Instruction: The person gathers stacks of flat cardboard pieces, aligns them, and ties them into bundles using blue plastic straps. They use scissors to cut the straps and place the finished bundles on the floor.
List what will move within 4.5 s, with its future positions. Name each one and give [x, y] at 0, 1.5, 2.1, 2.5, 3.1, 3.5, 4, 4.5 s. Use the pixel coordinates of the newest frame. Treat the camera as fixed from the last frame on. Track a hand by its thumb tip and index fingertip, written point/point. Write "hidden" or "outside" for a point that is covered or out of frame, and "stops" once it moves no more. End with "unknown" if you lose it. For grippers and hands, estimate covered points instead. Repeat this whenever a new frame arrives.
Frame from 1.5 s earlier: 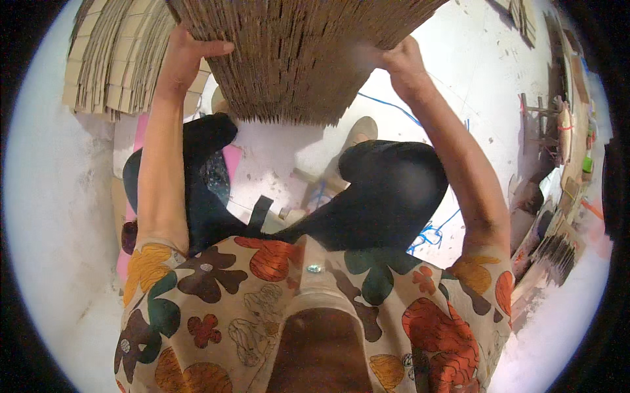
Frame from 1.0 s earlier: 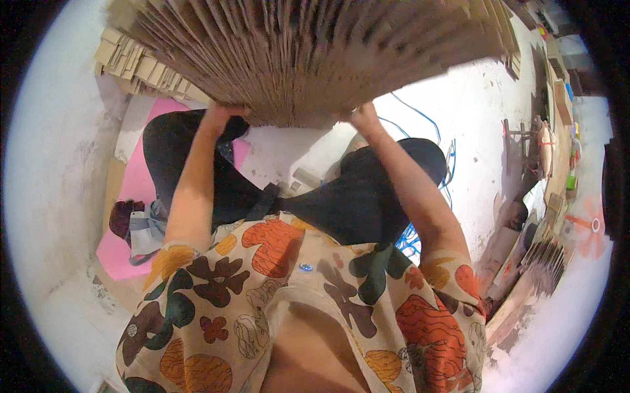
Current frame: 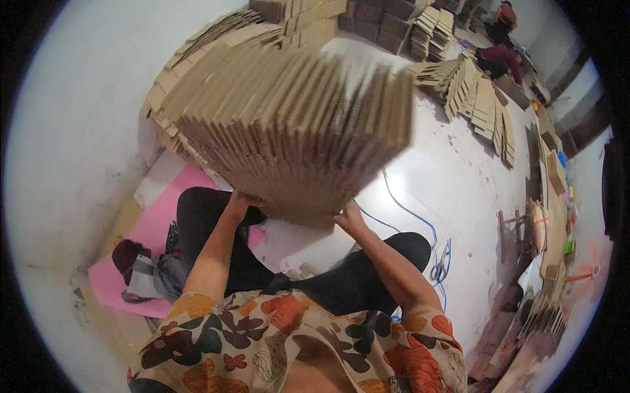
thick stack of slotted cardboard pieces: [295, 138] [373, 199] [369, 197] stops
left hand: [261, 203]/[259, 182] [363, 184]/[357, 180] [347, 193]/[340, 188] stops
right hand: [329, 219]/[330, 202] [392, 212]/[387, 220] [424, 199]/[424, 209] [429, 175]/[435, 186] [426, 167]/[428, 178] [428, 174]/[433, 169] [421, 167]/[426, 170] [416, 163]/[420, 168]

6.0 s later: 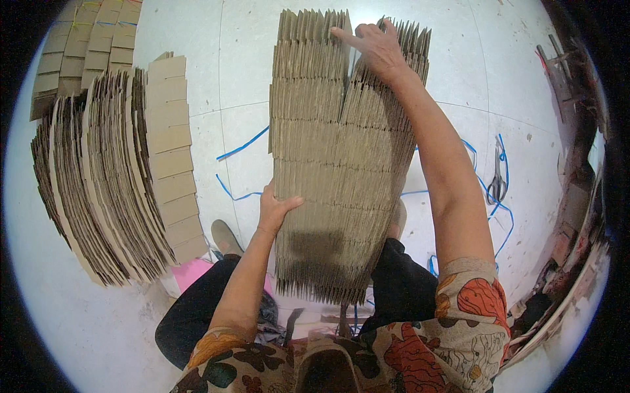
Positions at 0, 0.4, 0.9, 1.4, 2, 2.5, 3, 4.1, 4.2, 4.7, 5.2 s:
thick stack of slotted cardboard pieces: [340, 157] [341, 160] [343, 159] [341, 160] [340, 160] [338, 170] [340, 168] [320, 174] stops
few slotted cardboard sheets: hidden hidden hidden hidden [282, 97] [260, 126] [254, 127] [66, 223] [78, 226] stops
left hand: [301, 200]/[290, 180] [302, 199]/[292, 180] [303, 200]/[292, 180] [303, 200]/[293, 181] [303, 198]/[290, 175] [266, 183]/[242, 170] [275, 185]/[242, 164] [97, 223]/[82, 205] [122, 192]/[104, 181] [174, 177]/[149, 162] [182, 170]/[157, 158]
right hand: [367, 40]/[339, 34] [360, 35]/[342, 28] [353, 35]/[339, 29] [337, 31]/[317, 23] [322, 40]/[308, 35] [335, 43]/[320, 34] [336, 44]/[317, 29] [292, 180]/[296, 161] stops

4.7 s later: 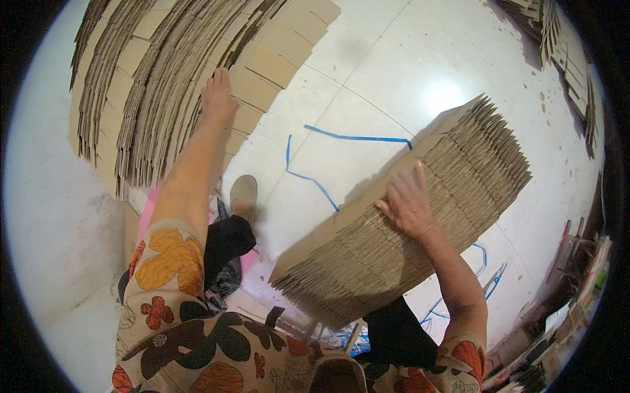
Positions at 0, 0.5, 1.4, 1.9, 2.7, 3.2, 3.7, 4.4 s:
thick stack of slotted cardboard pieces: [404, 216] [405, 215] [412, 215] [413, 222] [422, 215] [421, 223] [436, 235] [406, 211]
blue plastic strap: [359, 138] [359, 138] [359, 138] [359, 138] [394, 157] [486, 208] [478, 242] [484, 251]
few slotted cardboard sheets: [256, 86] [256, 82] [191, 56] [128, 80] hidden hidden hidden hidden
left hand: [237, 104]/[224, 69] [250, 104]/[234, 72] [175, 54]/[175, 32] [294, 91]/[301, 81] [399, 149]/[403, 150] [473, 209]/[459, 207] [477, 224]/[482, 225] [483, 242]/[493, 240]
right hand: [380, 202]/[392, 190] [377, 202]/[389, 189] [387, 200]/[399, 187] [378, 200]/[390, 187] [376, 202]/[388, 195] [368, 196]/[379, 190] [440, 253]/[444, 250] [366, 212]/[380, 188]

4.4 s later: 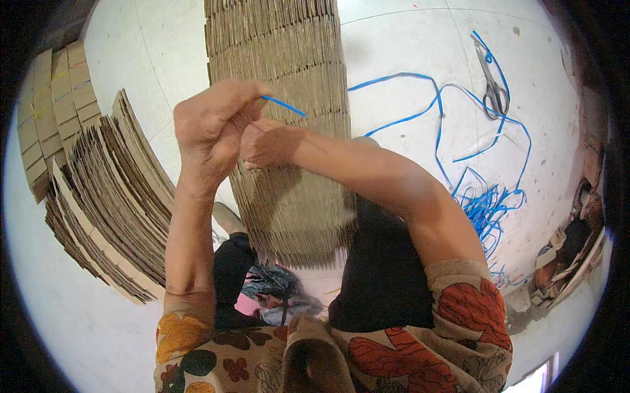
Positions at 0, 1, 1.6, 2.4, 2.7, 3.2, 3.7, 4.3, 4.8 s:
blue plastic strap: [276, 101] [263, 75] [267, 74] [267, 80] [294, 51] [319, 68] [314, 61] [319, 64] [310, 65]
left hand: [254, 102]/[258, 85] [340, 49]/[347, 46] [343, 53]/[346, 49] [347, 69]/[352, 62] [335, 59]/[340, 49] [327, 57]/[325, 63] [290, 62]/[281, 68] [307, 43]/[293, 65] [302, 43]/[296, 65]
right hand: [247, 168]/[228, 148] [384, 85]/[384, 83] [392, 60]/[390, 62] outside [362, 72]/[353, 69] [338, 76]/[325, 64] [365, 54]/[358, 59] [344, 28]/[356, 42] [358, 66]/[347, 75]

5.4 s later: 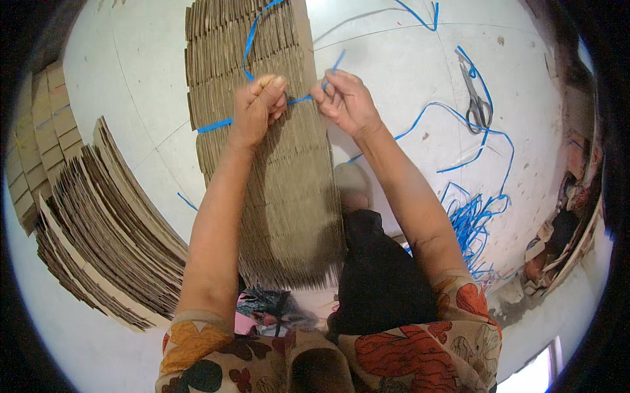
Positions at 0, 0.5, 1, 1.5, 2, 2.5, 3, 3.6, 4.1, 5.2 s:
thick stack of slotted cardboard pieces: [268, 142] [268, 142] [268, 142] [268, 142] [268, 142] [268, 142] [268, 142] [283, 162] [283, 159] [267, 177]
blue plastic strap: [293, 101] [297, 98] [211, 128] [301, 93] [302, 84] [297, 87] [257, 95] stops
blue plastic strap: [408, 130] [408, 130] [408, 130] [408, 130] [408, 130] [408, 130] [408, 130] [408, 130] [233, 193] [219, 165]
left hand: [281, 78]/[275, 103] [308, 66]/[297, 90] [366, 74]/[362, 63] [298, 81]/[304, 71] [297, 82]/[299, 75] [287, 84]/[282, 77] [203, 193]/[192, 178] [221, 210]/[231, 216] [212, 190]/[212, 197] [190, 176]/[188, 174]
right hand: [329, 73]/[330, 89] [316, 67]/[320, 79] [310, 84]/[306, 84] [316, 92]/[310, 89] [307, 85]/[311, 75] [326, 77]/[330, 96] [349, 139]/[356, 123] [264, 250]/[238, 235] [258, 239]/[242, 224] [260, 242]/[247, 228]

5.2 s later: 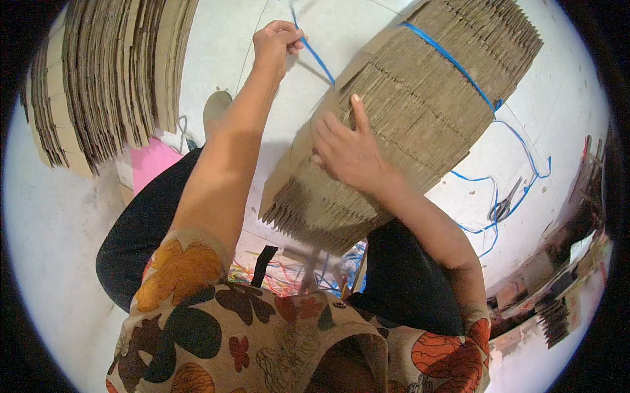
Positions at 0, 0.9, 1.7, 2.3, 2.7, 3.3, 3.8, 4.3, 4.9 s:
thick stack of slotted cardboard pieces: [404, 118] [429, 107] stops
blue plastic strap: [313, 54] [333, 138] [390, 149] [368, 133] [378, 130] [387, 115] [396, 111] [391, 119] [401, 114]
left hand: [298, 34]/[296, 30] [393, 224]/[413, 220] [440, 157]/[450, 161] [426, 141]/[440, 143] [424, 136]/[441, 139] [434, 137]/[445, 136] [443, 126]/[439, 122] [440, 133]/[434, 136] [455, 126]/[435, 132]
right hand: [317, 159]/[320, 134] [395, 178]/[402, 165] [434, 183]/[434, 180] [454, 159]/[457, 157] [475, 128]/[477, 128] [542, 159]/[550, 153] [444, 157]/[435, 133] [445, 148]/[440, 144] [466, 133]/[454, 136]

